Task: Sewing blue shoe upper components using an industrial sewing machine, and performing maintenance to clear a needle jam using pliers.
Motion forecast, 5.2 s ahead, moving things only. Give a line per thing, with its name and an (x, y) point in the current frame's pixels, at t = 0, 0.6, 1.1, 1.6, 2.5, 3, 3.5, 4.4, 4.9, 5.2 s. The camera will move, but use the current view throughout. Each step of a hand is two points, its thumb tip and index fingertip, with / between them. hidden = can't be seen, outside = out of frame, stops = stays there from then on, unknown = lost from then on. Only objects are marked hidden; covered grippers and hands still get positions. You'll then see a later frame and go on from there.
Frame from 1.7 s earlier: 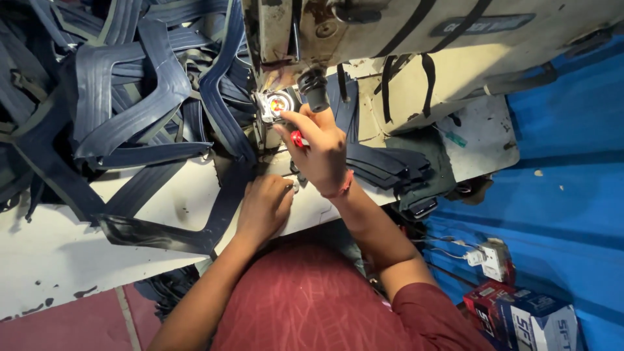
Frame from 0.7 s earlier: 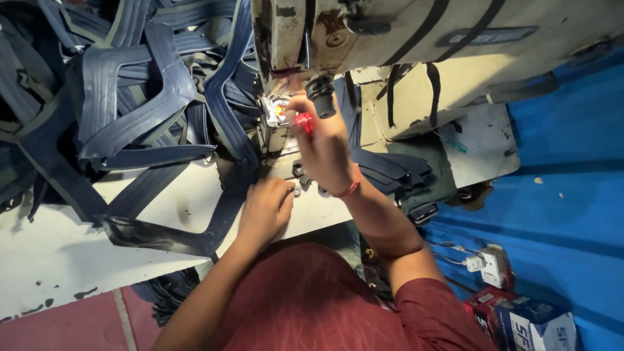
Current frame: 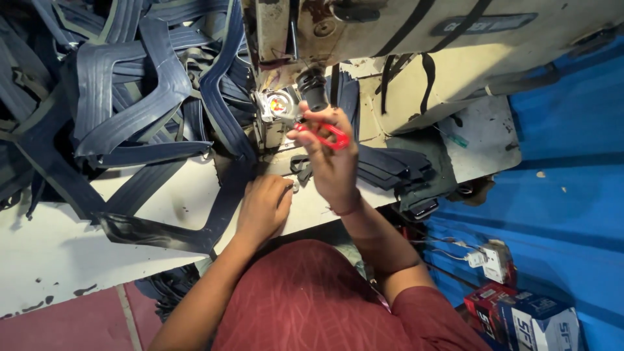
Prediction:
red-handled pliers: (314, 130) (294, 139) (289, 154) (289, 155) (287, 153) (301, 151) (296, 140) (313, 146) (318, 119) (313, 112)
right hand: (307, 132)/(310, 115) (279, 148)/(291, 129) (277, 151)/(285, 147) (278, 156)/(288, 151) (274, 148)/(284, 147) (288, 153)/(304, 150) (280, 141)/(294, 126) (304, 151)/(309, 143) (299, 111)/(300, 106) (288, 104)/(288, 107)

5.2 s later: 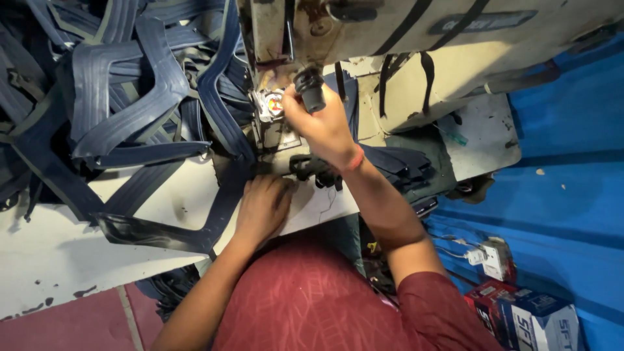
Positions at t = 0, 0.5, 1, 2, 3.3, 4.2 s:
red-handled pliers: (311, 113) (302, 102) (307, 103) hidden hidden hidden
right hand: (285, 105)/(286, 108) (285, 102)/(284, 108) (293, 104)/(289, 104) (321, 62)/(327, 71) (348, 111)/(348, 108) (356, 97)/(349, 88)

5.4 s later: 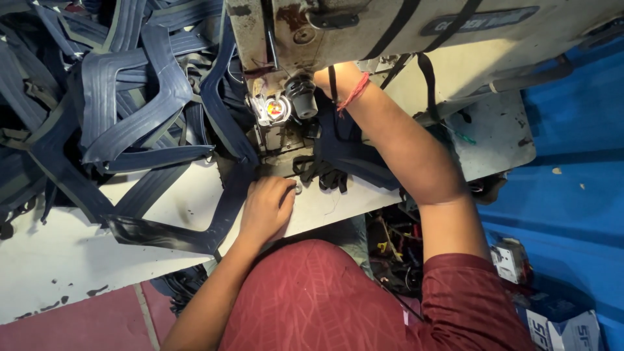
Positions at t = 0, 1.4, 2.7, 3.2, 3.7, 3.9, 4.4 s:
red-handled pliers: hidden hidden (295, 104) (277, 118) (277, 128) (278, 120) (290, 98)
right hand: (283, 60)/(273, 31) (270, 79)/(260, 57) (285, 117)/(285, 107) (281, 118)/(271, 105) (287, 118)/(271, 103) (281, 118)/(278, 102) (283, 106)/(286, 98)

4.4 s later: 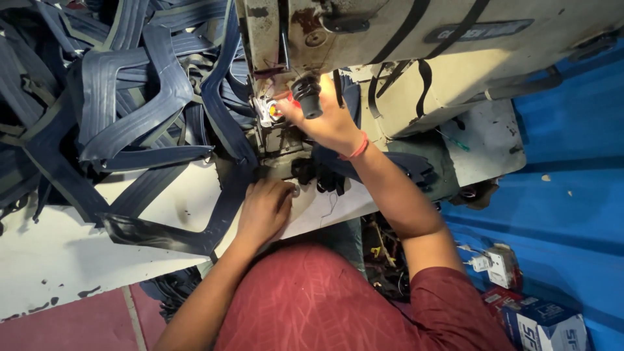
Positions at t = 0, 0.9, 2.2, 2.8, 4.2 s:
red-handled pliers: (291, 99) (279, 108) hidden (323, 134) (341, 162)
right hand: (283, 107)/(287, 100) (272, 113)/(275, 103) (295, 87)/(301, 91) (306, 118)/(301, 125) (324, 161)/(326, 149)

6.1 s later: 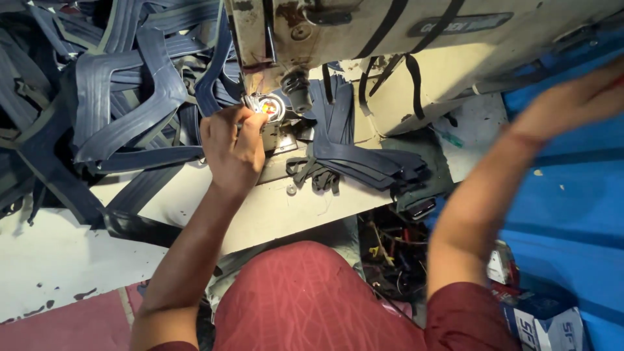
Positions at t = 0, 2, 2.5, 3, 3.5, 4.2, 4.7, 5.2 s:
red-handled pliers: (614, 84) hidden (287, 119) (281, 128) (276, 114) (272, 131) (293, 111) (280, 122)
left hand: (254, 122)/(262, 115) (245, 144)/(243, 147) (267, 198)/(263, 190) (264, 200)/(261, 194) (263, 199)/(261, 192) (262, 197)/(260, 191) (265, 132)/(262, 116) (262, 126)/(260, 121)
right hand: (602, 70)/(596, 61) (600, 56)/(598, 43) (277, 119)/(277, 111) (284, 129)/(264, 100) (274, 118)/(276, 112) (280, 128)/(274, 118) (276, 112)/(275, 119) (274, 123)/(273, 111)

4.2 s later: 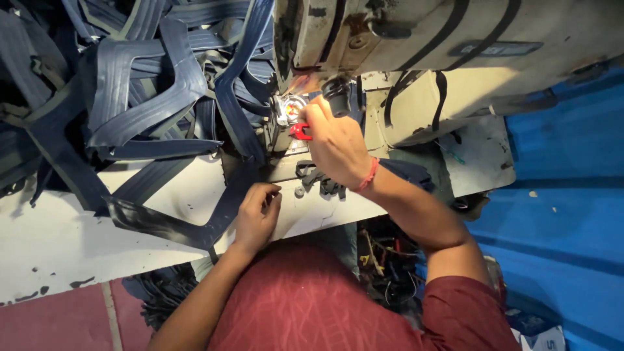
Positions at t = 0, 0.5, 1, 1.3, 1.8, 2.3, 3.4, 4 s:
red-handled pliers: (302, 131) (323, 113) (311, 123) (304, 129) (319, 121) (312, 136) (313, 124) (340, 129)
left hand: (280, 196)/(278, 189) (299, 131)/(300, 116) (296, 125)/(295, 120) (292, 125)/(291, 124) (295, 127)/(301, 116) (294, 123)/(297, 124) (288, 127)/(291, 126) (287, 169)/(288, 168)
right hand: (310, 128)/(307, 119) (308, 113)/(304, 119) (305, 123)/(306, 112) (302, 126)/(302, 117) (305, 117)/(308, 107) (304, 120)/(306, 110) (298, 122)/(304, 108) (320, 124)/(319, 124)

